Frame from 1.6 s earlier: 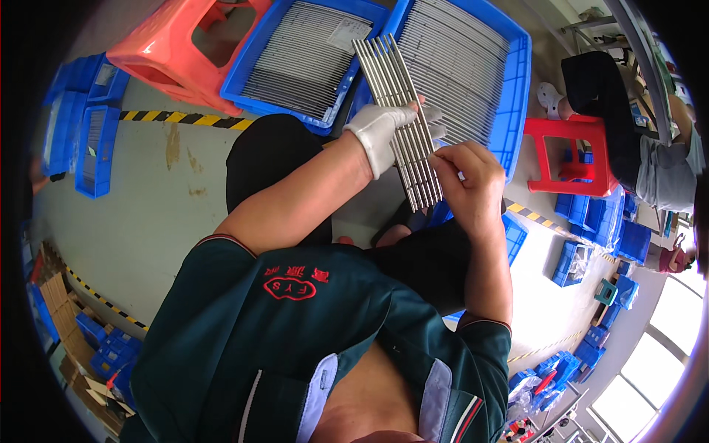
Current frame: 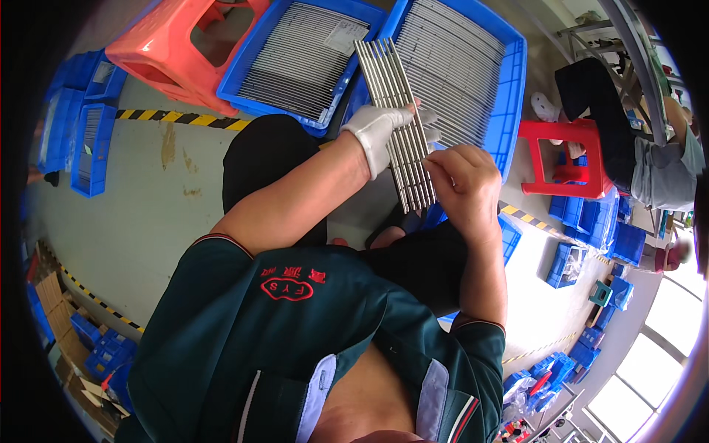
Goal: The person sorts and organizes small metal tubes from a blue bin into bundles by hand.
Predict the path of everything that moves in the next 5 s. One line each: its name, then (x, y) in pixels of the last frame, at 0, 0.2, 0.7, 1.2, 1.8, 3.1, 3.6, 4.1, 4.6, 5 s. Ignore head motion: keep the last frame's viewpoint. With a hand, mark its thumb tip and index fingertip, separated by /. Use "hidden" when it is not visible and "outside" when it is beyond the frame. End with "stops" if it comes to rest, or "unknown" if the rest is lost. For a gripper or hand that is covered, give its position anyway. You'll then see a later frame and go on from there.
bundle of metal tubes: (399, 126) (400, 126) (399, 127) (402, 126) (398, 125) (392, 119) (395, 129) (423, 96) (448, 42) (450, 28)
thin metal pin: (422, 161) (424, 158) (429, 157) (434, 155) hidden hidden hidden (523, 204) (457, 251) (467, 256)
left hand: (414, 106)/(421, 104) (413, 104)/(420, 104) (414, 106)/(422, 104) (414, 105)/(421, 104) (420, 113)/(421, 105) (413, 108)/(418, 96) (412, 116)/(418, 107) (457, 78)/(442, 88) (461, 48)/(456, 42) (463, 42)/(457, 33)
right hand: (433, 163)/(438, 161) (435, 162)/(440, 159) (431, 165)/(435, 165) (442, 161)/(447, 158) (431, 164)/(438, 163) (441, 162)/(445, 164) (432, 167)/(437, 169) (528, 211)/(530, 215) (463, 256)/(470, 255) (470, 262)/(484, 257)

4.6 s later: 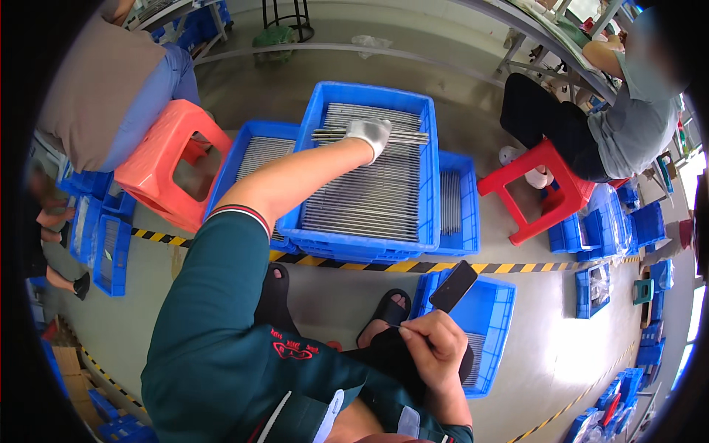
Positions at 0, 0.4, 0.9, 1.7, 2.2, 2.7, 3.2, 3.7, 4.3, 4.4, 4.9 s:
bundle of metal tubes: (371, 136) (373, 121) (371, 126) (373, 122) (371, 119) (372, 117) hidden hidden hidden hidden hidden
thin metal pin: (395, 327) (408, 329) (405, 318) (409, 319) (395, 318) (399, 325) hidden hidden hidden hidden hidden
left hand: (383, 136)/(379, 133) (388, 129)/(381, 123) (393, 153)/(390, 130) (406, 139)/(406, 121) (340, 116)/(332, 110) (363, 132)/(345, 114) (365, 176)/(368, 156) (248, 170)/(249, 159) (265, 194)/(267, 190) (268, 185)/(269, 179) (283, 172)/(282, 176)
right hand: (406, 330)/(409, 327) (416, 334)/(424, 326) (414, 323)/(420, 316) (417, 324)/(423, 318) (408, 324)/(412, 319) (408, 330)/(414, 324) (401, 324)/(404, 320) (415, 306)/(415, 302) (429, 291)/(429, 291) (426, 288)/(428, 288) (421, 275)/(423, 274)

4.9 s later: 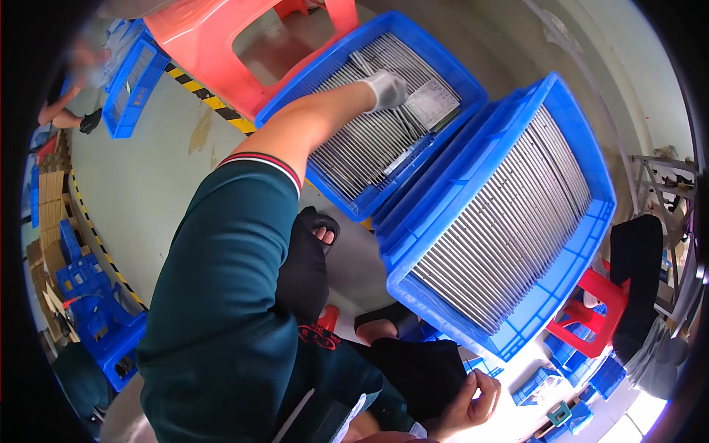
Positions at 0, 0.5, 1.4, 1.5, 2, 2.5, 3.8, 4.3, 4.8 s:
bundle of metal tubes: (384, 93) (365, 99) (371, 344) (361, 360) (348, 382) (379, 368) (403, 355) (407, 345) (408, 350)
thin metal pin: hidden hidden hidden (460, 332) (393, 352) hidden (484, 292) hidden hidden
left hand: (396, 95)/(391, 97) (363, 99)/(361, 98) (383, 364)/(406, 343) (371, 380)/(393, 361) (359, 395)/(383, 378) (392, 388)/(410, 379) (415, 369)/(421, 369) unknown
right hand: (475, 375)/(476, 376) (464, 380)/(467, 382) (499, 367)/(499, 351) (477, 347)/(477, 328) (406, 361)/(403, 347) (472, 326)/(472, 311) (489, 298)/(490, 288) stops

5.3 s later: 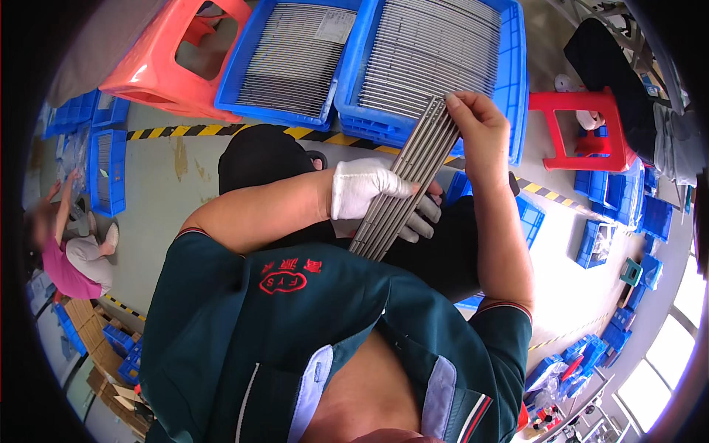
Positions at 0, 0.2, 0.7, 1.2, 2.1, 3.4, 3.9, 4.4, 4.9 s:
bundle of metal tubes: (408, 179) (408, 180) (406, 180) (405, 179) (405, 179) (393, 139) (397, 142) stops
thin metal pin: hidden hidden (441, 100) hidden hidden hidden hidden (418, 119) hidden
left hand: (420, 185)/(435, 192) (420, 185)/(436, 193) (418, 185)/(432, 192) (418, 183)/(430, 189) (420, 183)/(430, 188) (413, 143)/(422, 135) (415, 147)/(419, 137) (420, 151)/(427, 137) (420, 153)/(424, 141)
right hand: (450, 98)/(447, 98) (447, 97)/(446, 97) (451, 98)/(449, 98) (448, 98)/(444, 97) (453, 99)/(449, 99) (437, 119)/(440, 114) (427, 125)/(431, 123) (432, 123)/(433, 121) (425, 126)/(427, 124)

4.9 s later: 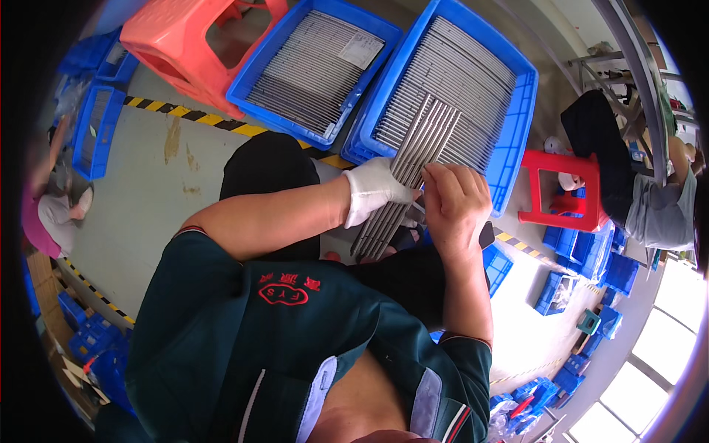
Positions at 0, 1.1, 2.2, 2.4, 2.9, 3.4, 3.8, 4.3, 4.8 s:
bundle of metal tubes: (404, 181) (406, 184) (403, 187) (404, 188) (405, 190) (405, 192) (405, 191) (405, 190) (393, 156)
left hand: (421, 195)/(425, 184) (426, 197)/(435, 185) (422, 202)/(431, 189) (421, 202)/(430, 188) (423, 202)/(431, 191) (422, 208)/(435, 195) (424, 208)/(434, 195) (423, 202)/(431, 190) (406, 133)/(421, 145)
right hand: (434, 172)/(436, 171) (431, 176)/(437, 170) (423, 179)/(425, 170) (422, 179)/(423, 172) (423, 177)/(429, 172) (420, 178)/(424, 171) (422, 177)/(428, 172) (414, 174)/(417, 170) (430, 171)/(435, 169)

